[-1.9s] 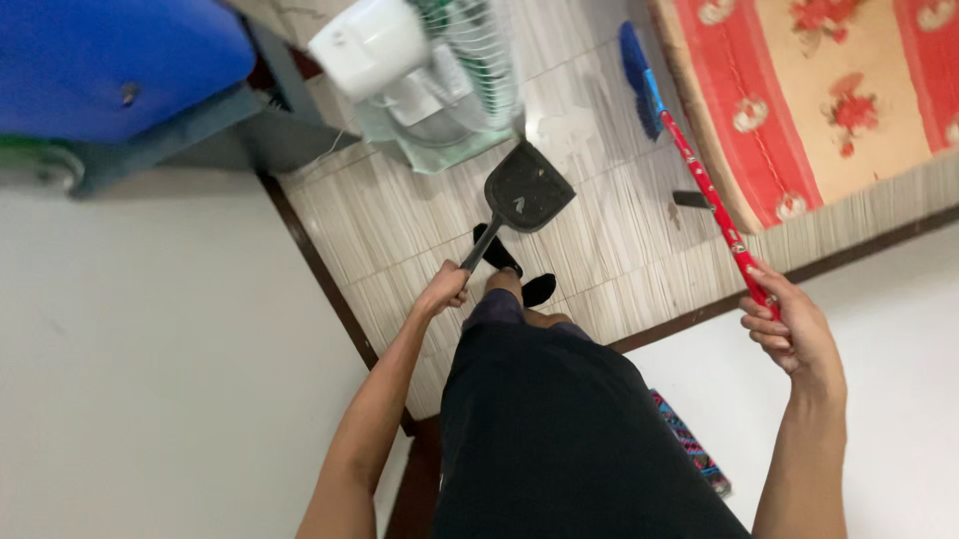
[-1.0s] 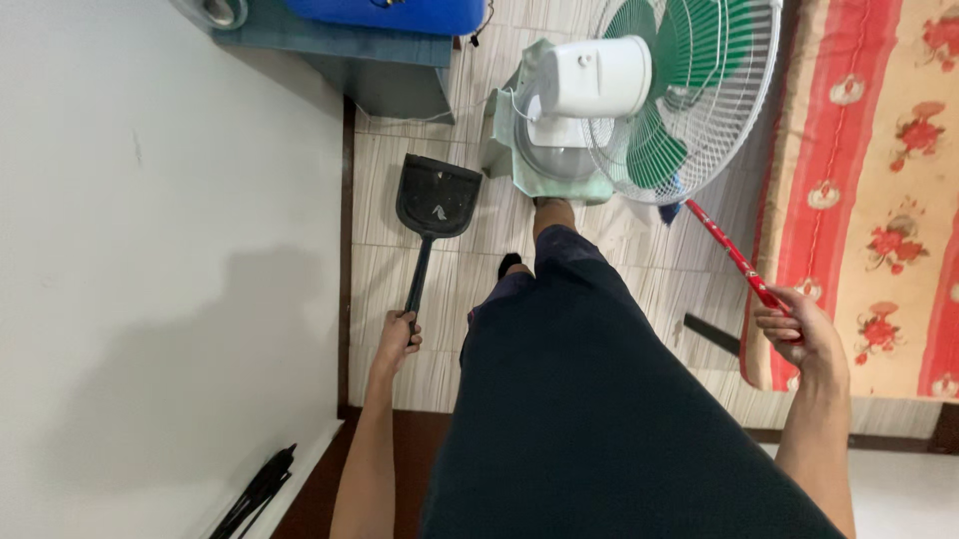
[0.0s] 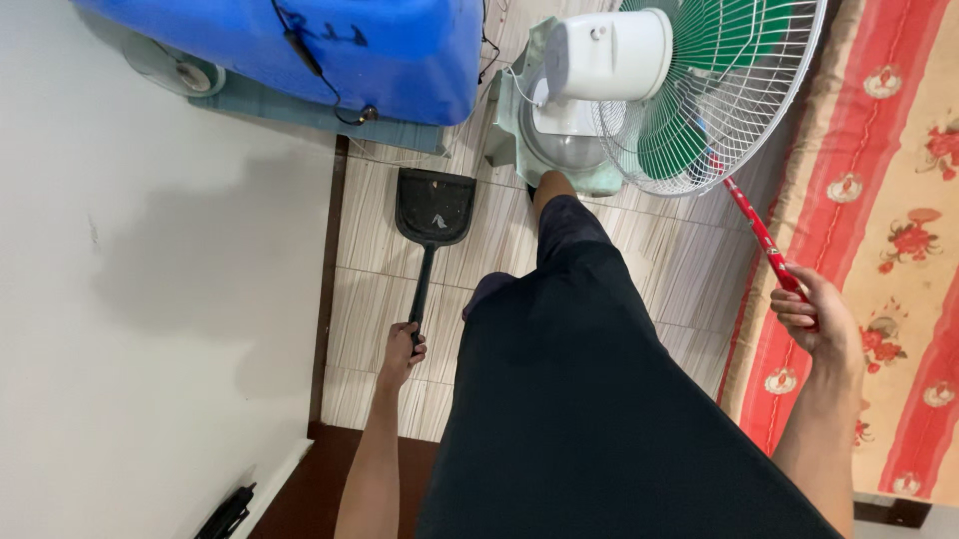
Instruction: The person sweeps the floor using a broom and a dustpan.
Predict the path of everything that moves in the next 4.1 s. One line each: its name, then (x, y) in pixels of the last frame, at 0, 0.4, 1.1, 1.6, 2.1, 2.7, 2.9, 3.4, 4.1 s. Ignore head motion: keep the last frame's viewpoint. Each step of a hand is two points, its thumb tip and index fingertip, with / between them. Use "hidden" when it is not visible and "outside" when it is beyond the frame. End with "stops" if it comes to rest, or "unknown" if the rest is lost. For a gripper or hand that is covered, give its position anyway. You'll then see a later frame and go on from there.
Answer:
black long-handled dustpan: (435, 214) (419, 246) (363, 368) (334, 348) (335, 351) (323, 347) (326, 344) (329, 336) (355, 338)
red-handled broom with blue bristles: (743, 204) (734, 253) (467, 334) (329, 273) (340, 380) (338, 278) (332, 347) (373, 323) (383, 391)
left hand: (414, 325)/(411, 323) (404, 356)/(405, 357) (369, 450)/(372, 455) (332, 405)/(332, 411) (330, 385)/(331, 390) (321, 399)/(323, 408) (320, 393)/(320, 399) (323, 395)/(323, 400) (348, 379)/(350, 388)
right hand: (791, 263)/(797, 287) (786, 324)/(780, 317) (534, 410)/(531, 380) (345, 333)/(355, 305) (384, 435)/(383, 405) (362, 353)/(369, 321) (361, 420)/(365, 380) (400, 398)/(405, 365) (420, 475)/(425, 447)

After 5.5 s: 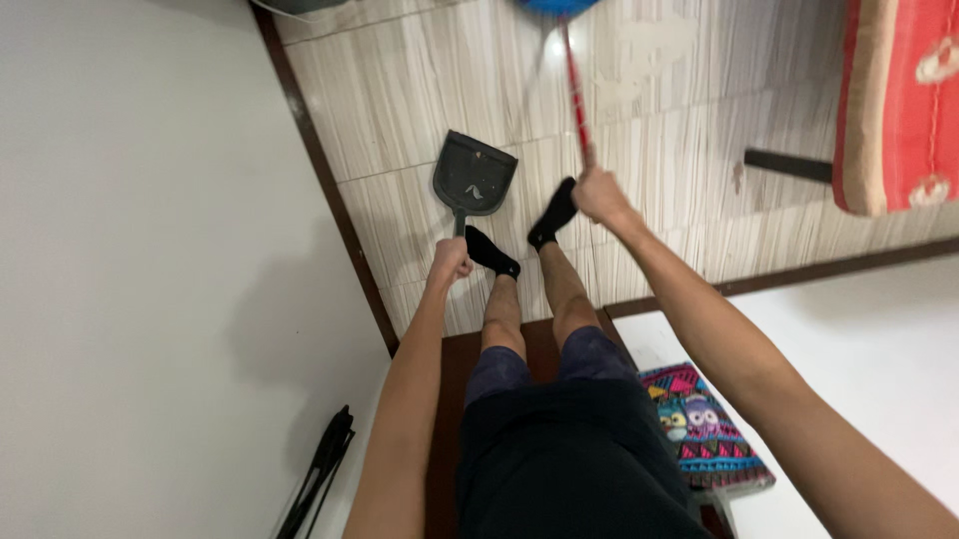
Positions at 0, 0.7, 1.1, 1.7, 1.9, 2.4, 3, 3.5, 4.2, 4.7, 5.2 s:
black long-handled dustpan: (472, 180) (491, 149) (519, 140) (539, 98) (538, 102) (551, 82) (627, 23) outside outside outside outside
red-handled broom with blue bristles: (575, 87) (712, 81) (641, 120) (800, 117) (757, 112) (692, 158) (798, 9) (821, 80) (733, 101) (802, 88) (789, 54)
left hand: (461, 248)/(461, 253) (479, 227)/(454, 225) (499, 205)/(499, 212) (510, 163)/(480, 161) (509, 157)/(498, 165) (514, 140)/(514, 149) (563, 79)/(565, 83) (604, 52)/(602, 60) (634, 27)/(632, 27) outside outside
right hand: (580, 188)/(595, 153) (729, 203)/(738, 175) (637, 214)/(652, 185) (781, 213)/(787, 196) (720, 181)/(720, 171) (721, 271)/(717, 249) (745, 97)/(770, 77) (799, 213)/(801, 197) (712, 203)/(706, 196) (748, 113)/(768, 114) (808, 102)/(829, 106)

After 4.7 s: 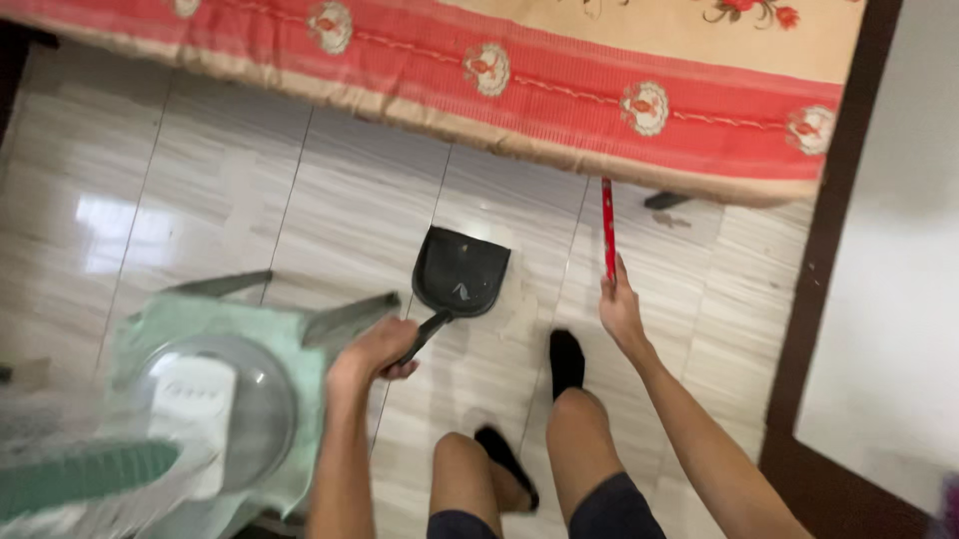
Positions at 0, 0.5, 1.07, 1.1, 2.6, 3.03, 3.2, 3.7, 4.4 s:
black long-handled dustpan: (458, 280) (475, 230) (467, 215) (467, 212) (462, 309) (496, 309) (518, 323) (765, 338) (911, 92)
red-handled broom with blue bristles: (608, 217) (568, 208) (529, 199) (523, 199) (568, 364) (673, 385) (757, 476) outside outside
left hand: (413, 333)/(409, 357) (360, 273)/(347, 289) (392, 281)/(379, 269) (393, 271)/(385, 271) (446, 398)/(450, 410) (449, 414)/(455, 436) (482, 436)/(483, 453) (725, 450)/(737, 467) (916, 214)/(906, 239)
right hand: (607, 278)/(620, 253) (627, 152)/(642, 133) (544, 244)/(551, 215) (545, 261)/(551, 231) (660, 514)/(653, 467) outside outside outside outside

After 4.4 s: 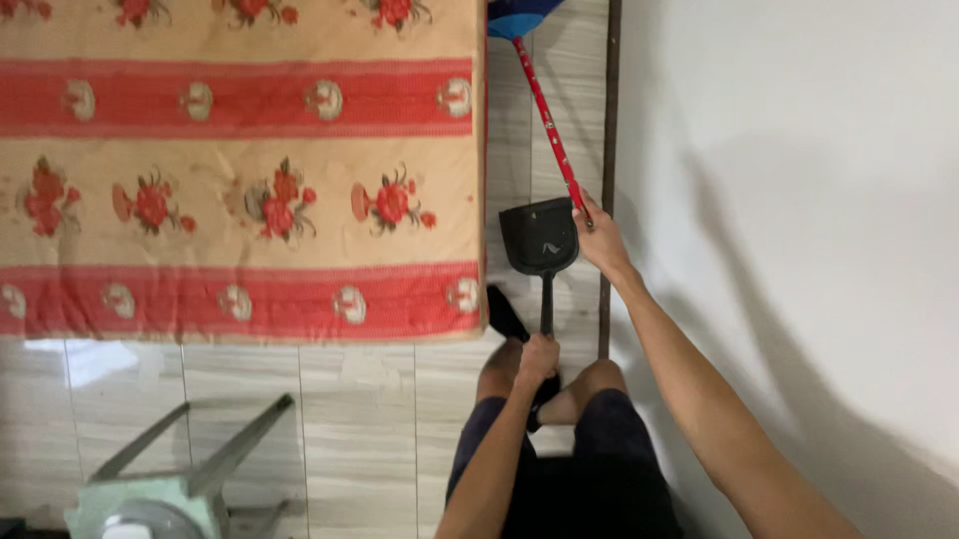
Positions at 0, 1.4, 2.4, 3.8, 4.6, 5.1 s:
black long-handled dustpan: (541, 243) (509, 195) (520, 259) (354, 458) (5, 500) outside
red-handled broom with blue bristles: (545, 115) (557, 177) (593, 268) outside outside outside
left hand: (549, 335)/(549, 351) (531, 260)/(537, 273) (560, 324)/(559, 328) outside (100, 500)/(113, 493) outside
right hand: (575, 210)/(582, 184) (625, 237)/(616, 220) (661, 333)/(657, 322) outside outside outside

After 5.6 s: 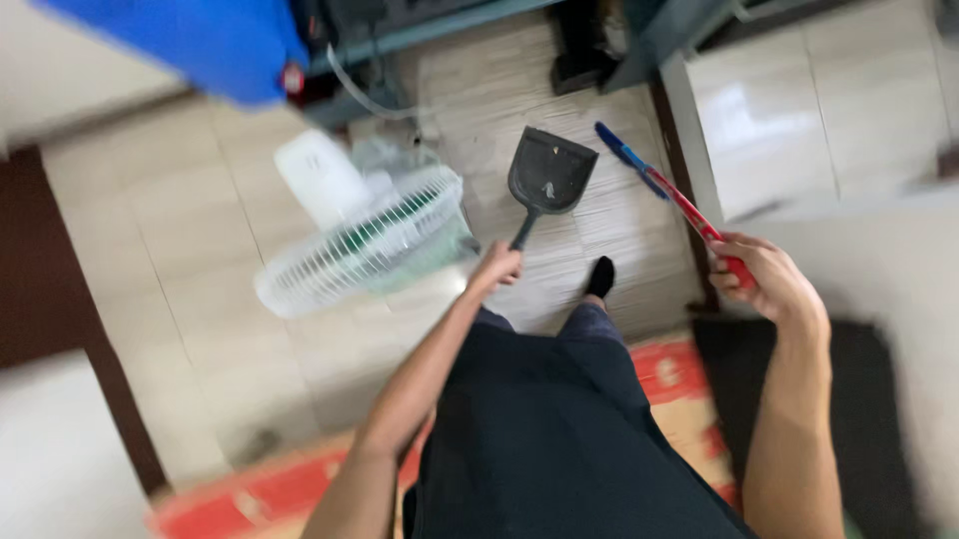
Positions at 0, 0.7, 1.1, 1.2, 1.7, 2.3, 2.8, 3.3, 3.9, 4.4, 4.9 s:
black long-handled dustpan: (548, 178) (544, 263) (520, 303) (503, 310) (464, 337) (445, 354) (442, 348) (457, 343) (464, 348) (466, 331) (483, 317)
red-handled broom with blue bristles: (674, 195) (615, 119) (561, 143) (554, 144) (516, 111) (522, 72) (525, 103) (507, 122) (496, 134) (507, 140) (430, 265)
left hand: (517, 256)/(520, 260) (583, 353)/(583, 350) (601, 382)/(592, 374) (597, 380)/(587, 373) (567, 375)/(559, 370) (554, 369)/(548, 365) (544, 360)/(537, 359) (555, 352)/(549, 349) (556, 349)/(553, 346) (555, 338)/(551, 335) (563, 308)/(564, 305)
right hand: (716, 244)/(710, 239) (650, 83)/(660, 84) (585, 91)/(593, 92) (578, 87)/(582, 92) (529, 52)/(534, 58) (525, 36)/(526, 57) (527, 68)/(534, 67) (512, 82)/(523, 79) (505, 90)/(514, 85) (525, 94)/(527, 113) (478, 195)/(480, 193)

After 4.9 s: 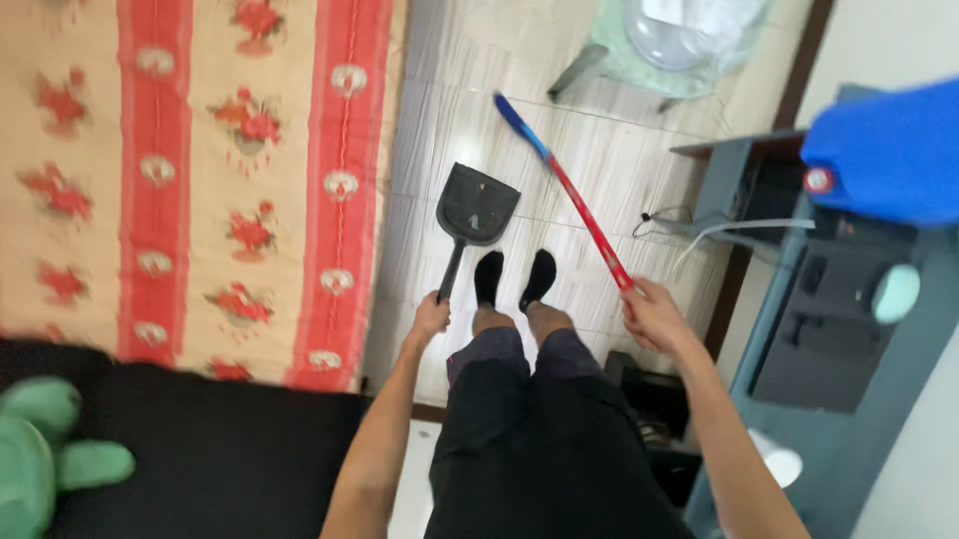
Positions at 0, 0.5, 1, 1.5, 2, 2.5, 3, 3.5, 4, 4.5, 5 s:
black long-handled dustpan: (474, 210) (437, 245) (436, 251) (420, 246) (420, 240) (449, 239) (458, 229) (464, 224) (474, 201) (485, 188) (520, 154)
red-handled broom with blue bristles: (578, 204) (483, 92) (489, 239) (480, 124) (484, 244) (516, 202) (559, 245) (549, 234) (622, 223) (543, 231) (632, 226)
left hand: (447, 294)/(447, 295) (443, 312)/(447, 316) (441, 301)/(448, 308) (431, 298)/(428, 301) (431, 295)/(426, 298) (439, 280)/(440, 288) (439, 283)/(433, 285) (452, 265)/(444, 267) (441, 249)/(434, 251) (459, 227)/(450, 227) (469, 195)/(460, 195)
right hand: (624, 292)/(623, 294) (502, 151)/(507, 133) (562, 273)/(544, 249) (509, 186)/(511, 156) (547, 310)/(544, 290) (520, 269)/(532, 243) (588, 344)/(596, 321) (535, 306)/(550, 285) (625, 319)/(634, 298) (534, 303)/(549, 285) (598, 322)/(611, 305)

